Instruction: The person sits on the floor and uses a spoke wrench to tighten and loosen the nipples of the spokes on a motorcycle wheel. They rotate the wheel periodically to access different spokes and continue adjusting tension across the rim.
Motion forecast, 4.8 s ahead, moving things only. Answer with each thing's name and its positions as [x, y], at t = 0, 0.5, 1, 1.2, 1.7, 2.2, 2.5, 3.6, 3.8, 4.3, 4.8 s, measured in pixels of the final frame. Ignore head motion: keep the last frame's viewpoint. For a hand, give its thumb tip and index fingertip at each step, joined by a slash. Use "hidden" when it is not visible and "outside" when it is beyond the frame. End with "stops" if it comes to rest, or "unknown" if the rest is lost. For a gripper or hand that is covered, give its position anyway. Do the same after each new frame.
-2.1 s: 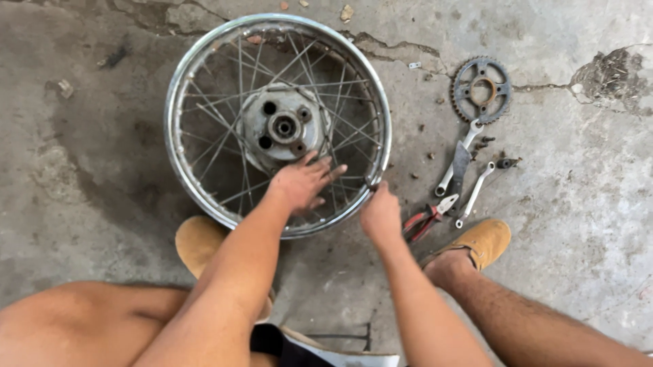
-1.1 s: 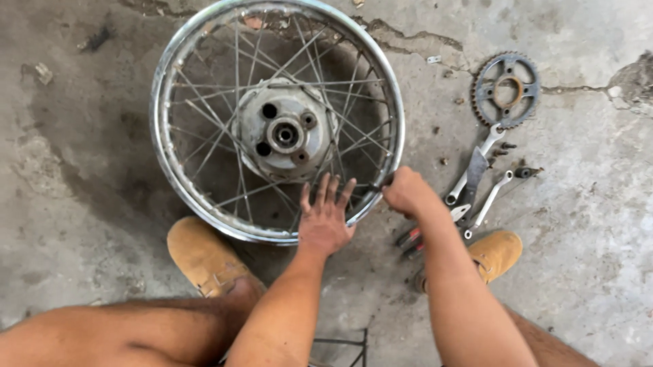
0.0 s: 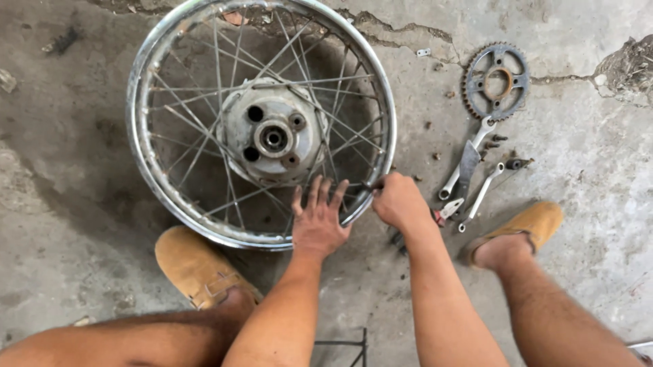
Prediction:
small dark spoke wrench: [375, 187] [382, 175] [378, 165] [378, 169] [371, 155] [364, 139] [368, 155] [375, 177] [373, 161] [370, 147] [370, 157]
right hand: [377, 194]/[377, 192] [387, 176]/[391, 180] [378, 159]/[390, 163] [375, 158]/[384, 158] [368, 124]/[374, 125] [364, 134]/[370, 140] [376, 158]/[382, 166] [384, 178]/[385, 184] [381, 160]/[387, 163] [366, 142]/[378, 139] [363, 147]/[377, 144]

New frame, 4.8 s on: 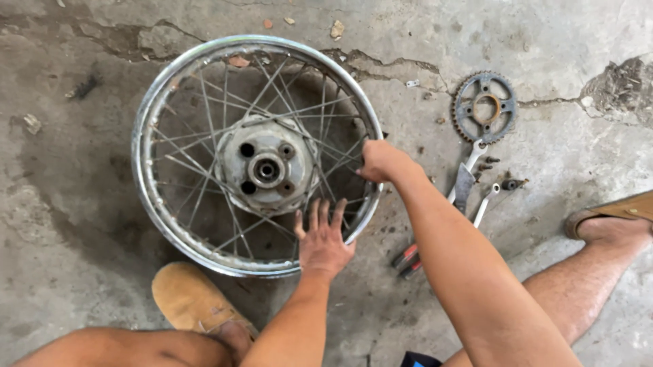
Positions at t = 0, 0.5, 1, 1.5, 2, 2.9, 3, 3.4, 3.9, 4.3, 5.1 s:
spoked motorcycle wheel: [260, 159] [258, 159] [259, 158] [258, 157] [258, 158] [271, 151] [271, 150] [272, 158] [273, 155] stops
small dark spoke wrench: [365, 181] hidden hidden hidden hidden [365, 206] [363, 209] [367, 213] [371, 217] [368, 223] [379, 199]
right hand: [358, 173]/[372, 168] [360, 164]/[371, 162] [355, 158]/[363, 143] [366, 170]/[368, 164] [368, 173]/[372, 180] [381, 193]/[386, 198] [379, 198]/[384, 205] [371, 250]/[384, 244] [371, 232]/[372, 240] [365, 237]/[365, 243] [388, 190]/[398, 191]

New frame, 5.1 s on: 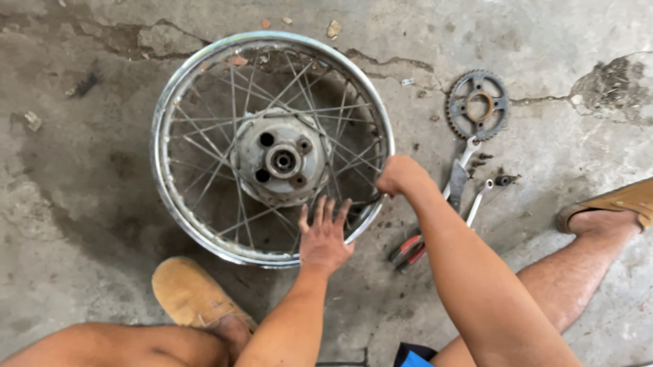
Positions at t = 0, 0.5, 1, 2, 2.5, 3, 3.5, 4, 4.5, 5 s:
small dark spoke wrench: [377, 197] [374, 188] [359, 209] [369, 215] [368, 214] [368, 218] [379, 198] [374, 190] [377, 187] [368, 207]
right hand: [386, 188]/[395, 189] [365, 163]/[377, 163] [374, 206]/[376, 206] [367, 222]/[373, 220] [363, 225]/[375, 216] [374, 224]/[376, 222] [379, 193]/[385, 196] [370, 181]/[375, 175] [368, 194]/[376, 182] [383, 208]/[384, 211]

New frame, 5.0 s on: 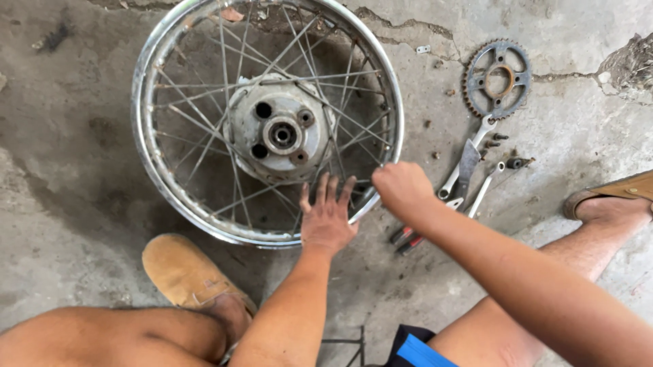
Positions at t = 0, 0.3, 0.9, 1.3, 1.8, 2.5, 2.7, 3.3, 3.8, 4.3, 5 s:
small dark spoke wrench: [371, 182] [381, 186] [372, 191] [372, 198] [371, 195] stops
left hand: [357, 221]/[350, 178] [358, 219]/[350, 178] [356, 218]/[350, 177] [359, 225]/[352, 181] [350, 217]/[354, 175] [360, 221]/[353, 177] [356, 222]/[352, 178] [352, 214]/[356, 179] [350, 212]/[362, 189] [352, 208]/[363, 185] [355, 219]/[358, 178]
right hand: [387, 184]/[387, 187] [388, 192]/[394, 195] [373, 193]/[372, 207] [373, 200]/[372, 217] [370, 196]/[367, 210] [366, 183]/[369, 202] [365, 188]/[367, 205] [360, 193]/[367, 205] [360, 191]/[367, 203] [360, 186]/[368, 198] [364, 189]/[371, 203]

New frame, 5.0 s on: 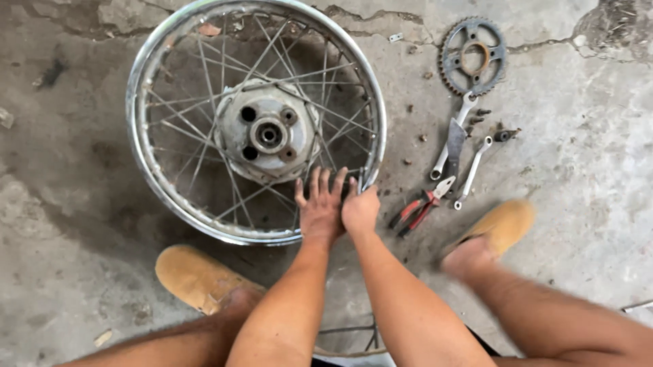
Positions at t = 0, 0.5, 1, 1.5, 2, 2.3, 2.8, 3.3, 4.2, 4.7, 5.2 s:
spoked motorcycle wheel: [260, 123] [256, 126] [255, 131] [256, 130] [256, 130] [255, 129] [255, 126] [253, 130] [252, 123] [247, 125] [253, 124]
small dark spoke wrench: [360, 182] [355, 184] [355, 182] [355, 177] [352, 180] [353, 170] [366, 165] [363, 151] [359, 116] [357, 115] [369, 128]
right hand: [353, 180]/[362, 192] [349, 180]/[358, 191] [347, 181]/[356, 192] [336, 193]/[353, 200] [359, 196]/[361, 204] [365, 175]/[369, 183] [370, 147]/[384, 145] [355, 134]/[366, 129] [350, 121]/[355, 117] [345, 125]/[359, 117] [351, 133]/[367, 128]

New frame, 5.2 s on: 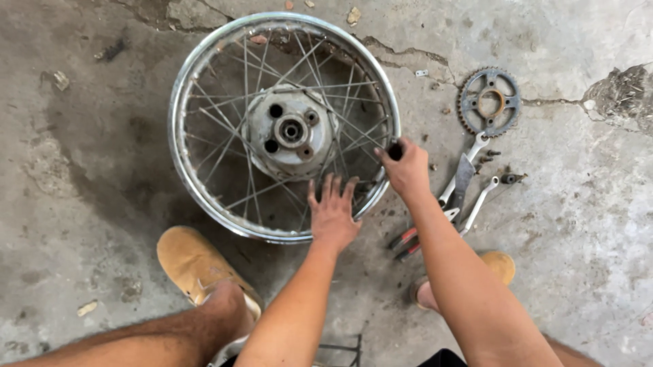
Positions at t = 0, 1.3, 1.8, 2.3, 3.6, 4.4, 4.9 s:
spoked motorcycle wheel: [287, 128] [292, 128] [291, 132] [286, 133] [287, 138] [294, 136] [281, 142]
small dark spoke wrench: [394, 153] [375, 198] [374, 195] [376, 200] [391, 195] [390, 186] [377, 173]
right hand: [376, 154]/[392, 153] [368, 214]/[375, 219] [368, 201]/[374, 209] [374, 217]/[386, 205] [399, 198]/[395, 196] [394, 188]/[392, 190] [375, 166]/[386, 168]

